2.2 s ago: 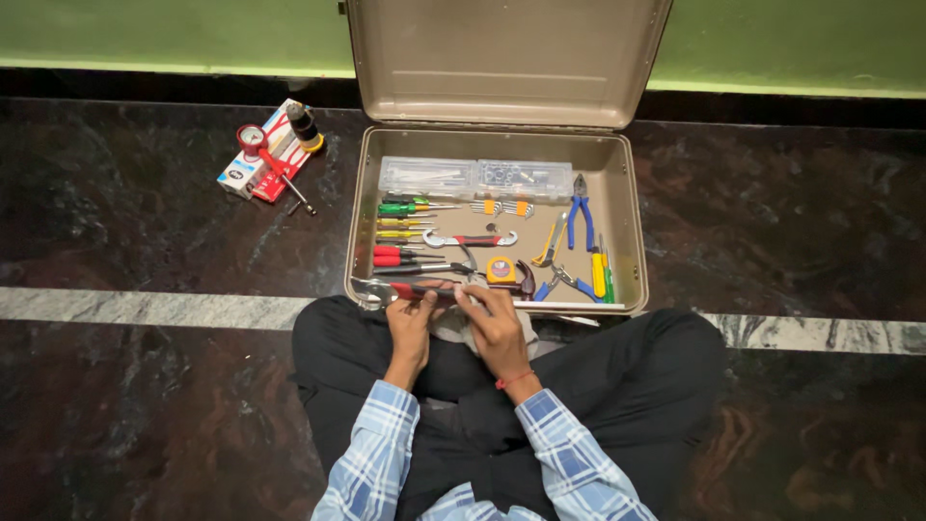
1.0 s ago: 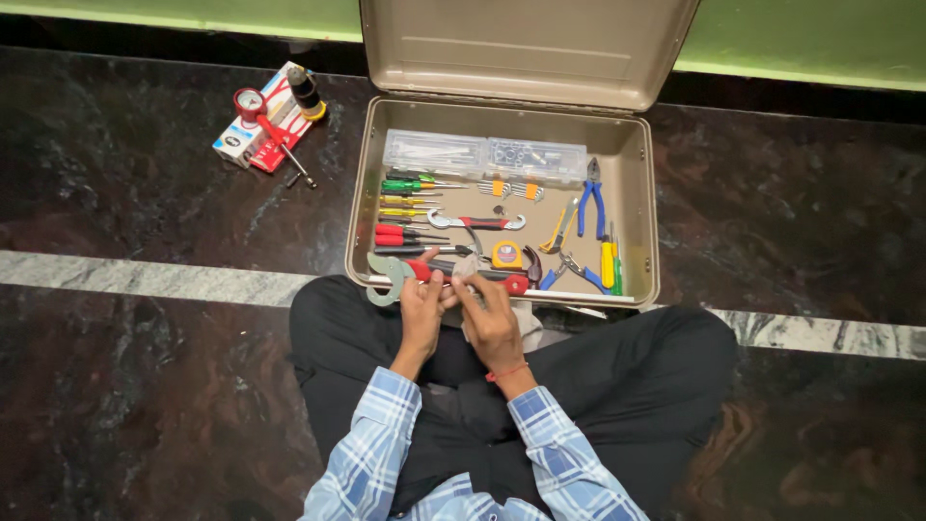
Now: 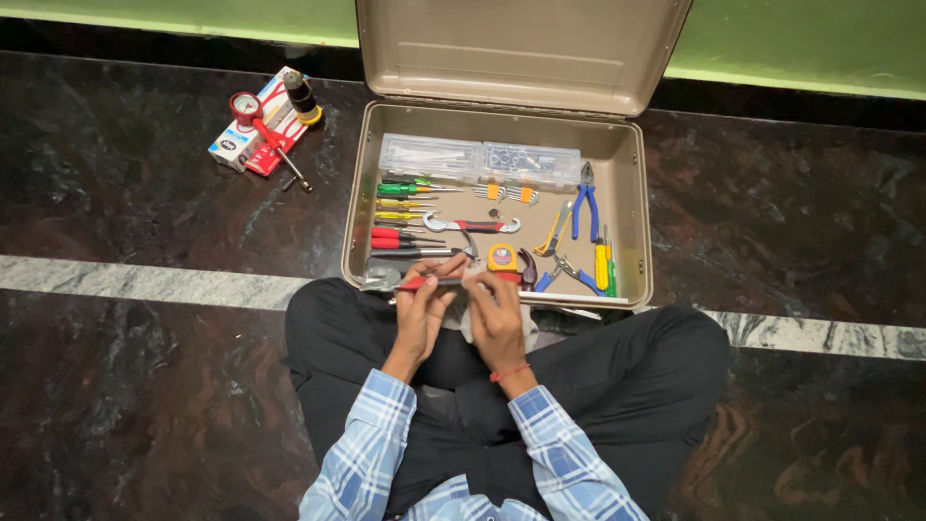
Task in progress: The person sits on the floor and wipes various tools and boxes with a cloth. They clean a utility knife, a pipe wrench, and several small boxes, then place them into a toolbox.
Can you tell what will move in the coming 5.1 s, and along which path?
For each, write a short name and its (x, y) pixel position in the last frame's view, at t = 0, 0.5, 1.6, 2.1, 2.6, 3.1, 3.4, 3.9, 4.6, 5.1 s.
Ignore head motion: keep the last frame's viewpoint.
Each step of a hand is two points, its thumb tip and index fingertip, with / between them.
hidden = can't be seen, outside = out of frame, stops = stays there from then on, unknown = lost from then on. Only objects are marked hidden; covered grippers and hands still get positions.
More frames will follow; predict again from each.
large red and black pipe wrench: (437, 281) (434, 281) (434, 279) (431, 280) (437, 282) (438, 285) (441, 280) (450, 285) (513, 284) (508, 254)
grey wiping cloth: (464, 308) (464, 308) (475, 305) (471, 304) (473, 307) (480, 312) (484, 311) (492, 313) (527, 308) (478, 310)
left hand: (434, 277)/(436, 263) (433, 288)/(438, 255) (394, 270)/(428, 250) (386, 271)/(421, 249) (394, 274)/(420, 242) (397, 274)/(420, 240) (403, 274)/(432, 238) (382, 274)/(445, 246) (464, 304)/(471, 287) (464, 293)/(464, 271)
right hand: (474, 298)/(469, 278) (470, 296)/(465, 278) (499, 284)/(494, 262) (498, 286)/(494, 259) (500, 291)/(495, 265) (496, 288)/(499, 276) (504, 276)/(506, 272) (515, 277)/(527, 270) (581, 266)/(589, 262) (483, 287)/(489, 285)

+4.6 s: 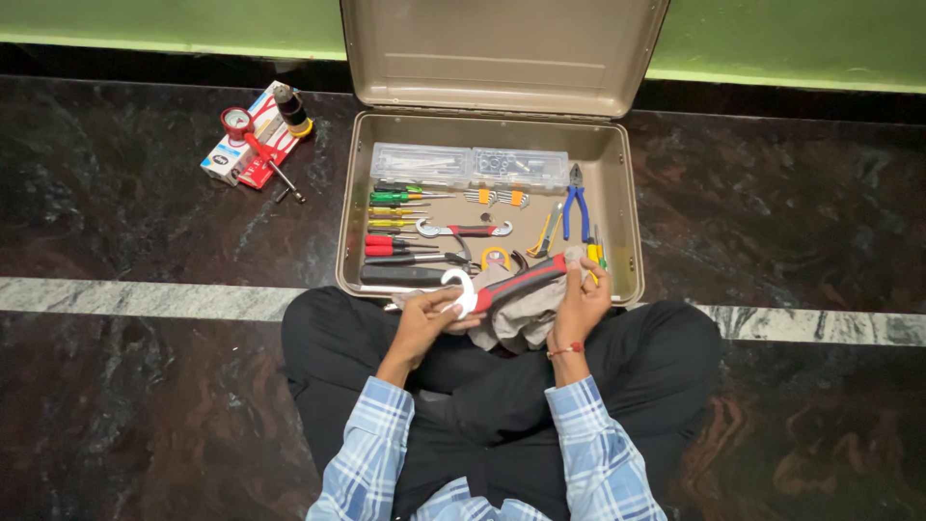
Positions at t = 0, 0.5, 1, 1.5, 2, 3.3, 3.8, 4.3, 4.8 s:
large red and black pipe wrench: (506, 288) (500, 258) (493, 253) (454, 255) (403, 264) stops
grey wiping cloth: (521, 311) (473, 314) (475, 319) (477, 318) (472, 322) stops
left hand: (458, 309)/(465, 292) (458, 298)/(458, 276) (470, 308)/(467, 294) (471, 314)/(464, 291) (443, 287)/(423, 261) (445, 285)/(425, 257) (441, 285)/(422, 258) (445, 284)/(429, 269) (441, 283)/(422, 265)
right hand: (572, 268)/(581, 263) (476, 291)/(483, 289) (483, 297)/(488, 291) (478, 300)/(481, 291) (470, 304)/(476, 296) (461, 298)/(469, 296) (469, 292)/(474, 285) stops

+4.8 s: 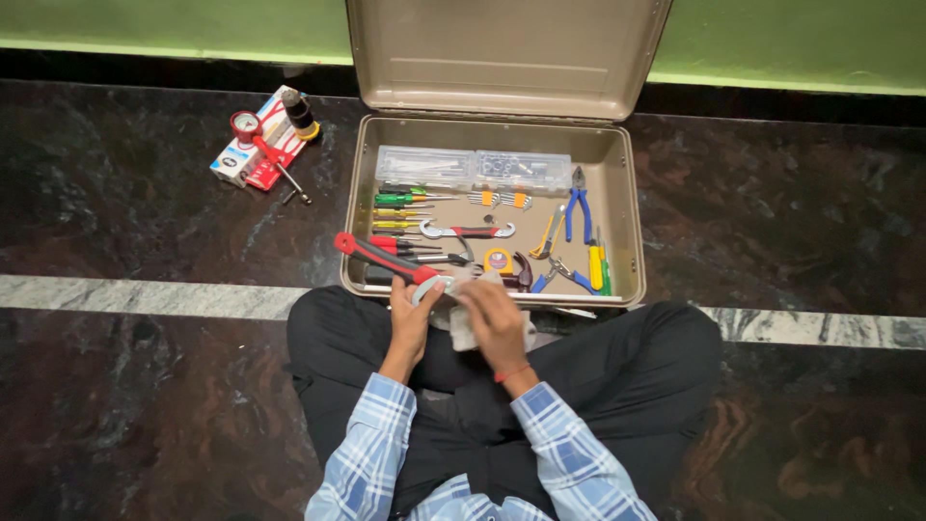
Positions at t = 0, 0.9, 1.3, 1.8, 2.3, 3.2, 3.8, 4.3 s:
left hand: (441, 284)/(422, 266) (442, 286)/(424, 268) (442, 287)/(423, 272) (445, 288)/(425, 268) (445, 287)/(426, 276) (448, 293)/(436, 277) stops
right hand: (467, 299)/(468, 285) (481, 301)/(475, 285) (462, 315)/(453, 302) (462, 309)/(461, 300) (466, 304)/(465, 292) stops

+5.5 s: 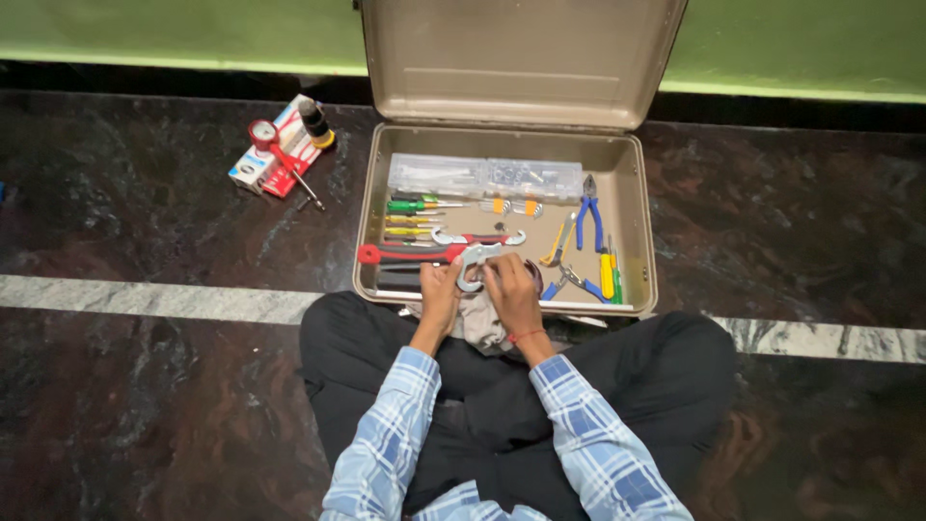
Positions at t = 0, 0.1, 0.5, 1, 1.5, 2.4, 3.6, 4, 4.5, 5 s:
left hand: (457, 260)/(445, 265) (456, 260)/(445, 266) (464, 262)/(451, 262) (455, 261)/(446, 264) (468, 265)/(444, 235) (462, 264)/(434, 236) (466, 266)/(443, 242) (470, 269)/(443, 243) stops

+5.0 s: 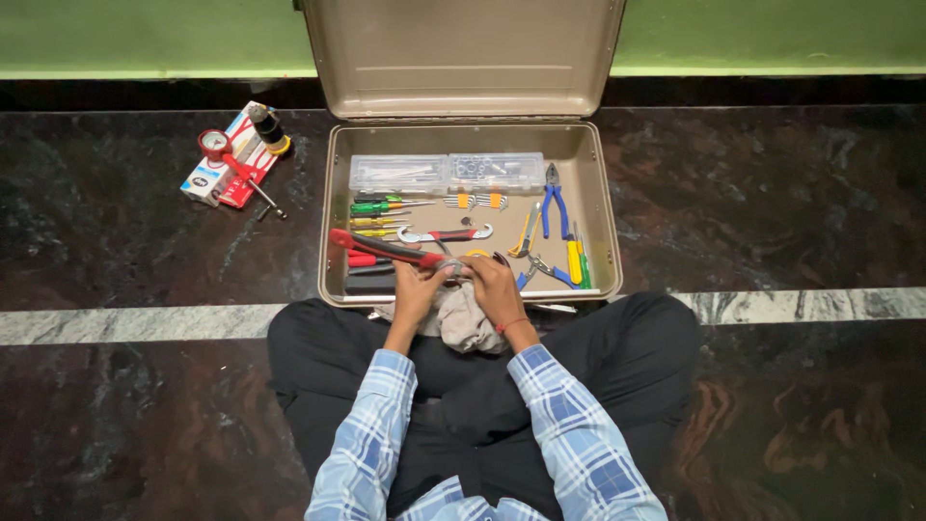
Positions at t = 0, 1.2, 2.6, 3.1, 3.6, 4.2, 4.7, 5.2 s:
large red and black pipe wrench: (405, 255) (395, 259) (403, 257) (396, 259) (384, 259) (378, 258) (382, 258) (394, 257)
grey wiping cloth: (464, 318) (473, 300) (462, 305) (463, 307) (454, 320) (463, 310) (467, 308) (469, 305)
left hand: (448, 271)/(418, 244) (432, 267)/(408, 253) (439, 266)/(415, 260) (433, 269)/(411, 261) (420, 265)/(398, 266) (418, 261)/(386, 250) (422, 261)/(399, 260) (430, 266)/(408, 250)
right hand: (467, 270)/(460, 259) (484, 251)/(487, 241) (467, 273)/(467, 267) (468, 266)/(474, 259) (442, 295)/(445, 280) (457, 273)/(461, 268) (465, 266)/(471, 264) (476, 256)/(480, 257)

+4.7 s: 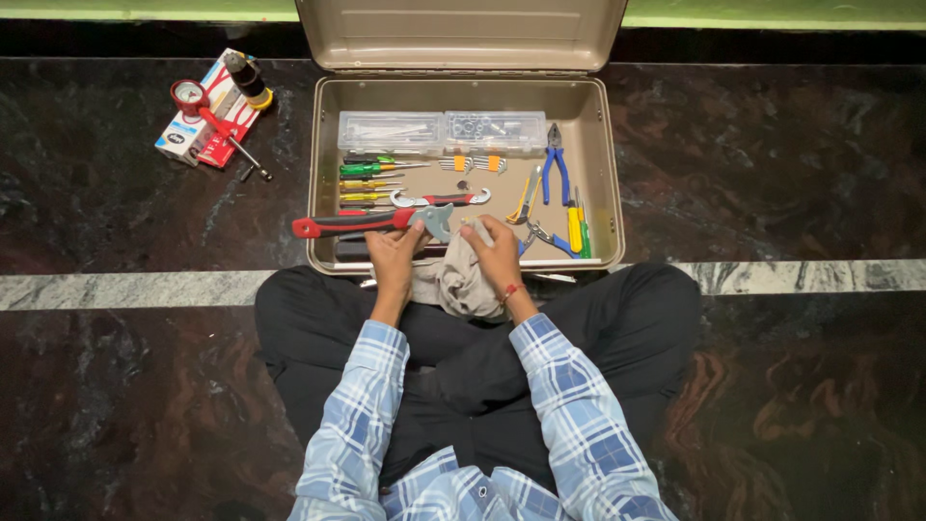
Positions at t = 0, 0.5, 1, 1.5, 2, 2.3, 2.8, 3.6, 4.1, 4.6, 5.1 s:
large red and black pipe wrench: (376, 221) (389, 221) (395, 216) (438, 182) (455, 184) stops
grey wiping cloth: (466, 275) (469, 272) (470, 275) (480, 254) (489, 241) (490, 244) (491, 243) (485, 236) (442, 227) (331, 251) (333, 241)
left hand: (418, 224)/(394, 223) (427, 230)/(403, 212) (428, 221)/(404, 209) (465, 179)/(445, 179) (483, 181)/(485, 184) (483, 180)/(484, 179) (472, 191)/(465, 183) (482, 183)/(474, 176) (418, 184)/(418, 184) (286, 221)/(296, 221) (242, 202)/(244, 200)
right hand: (463, 230)/(469, 227) (475, 220)/(480, 221) (473, 222)/(476, 208) (493, 182)/(503, 166) (505, 175)/(515, 160) (507, 183)/(521, 174) (511, 185)/(522, 174) (487, 171)/(496, 170) (436, 187)/(434, 173) (304, 239)/(300, 210) (267, 226)/(253, 209)

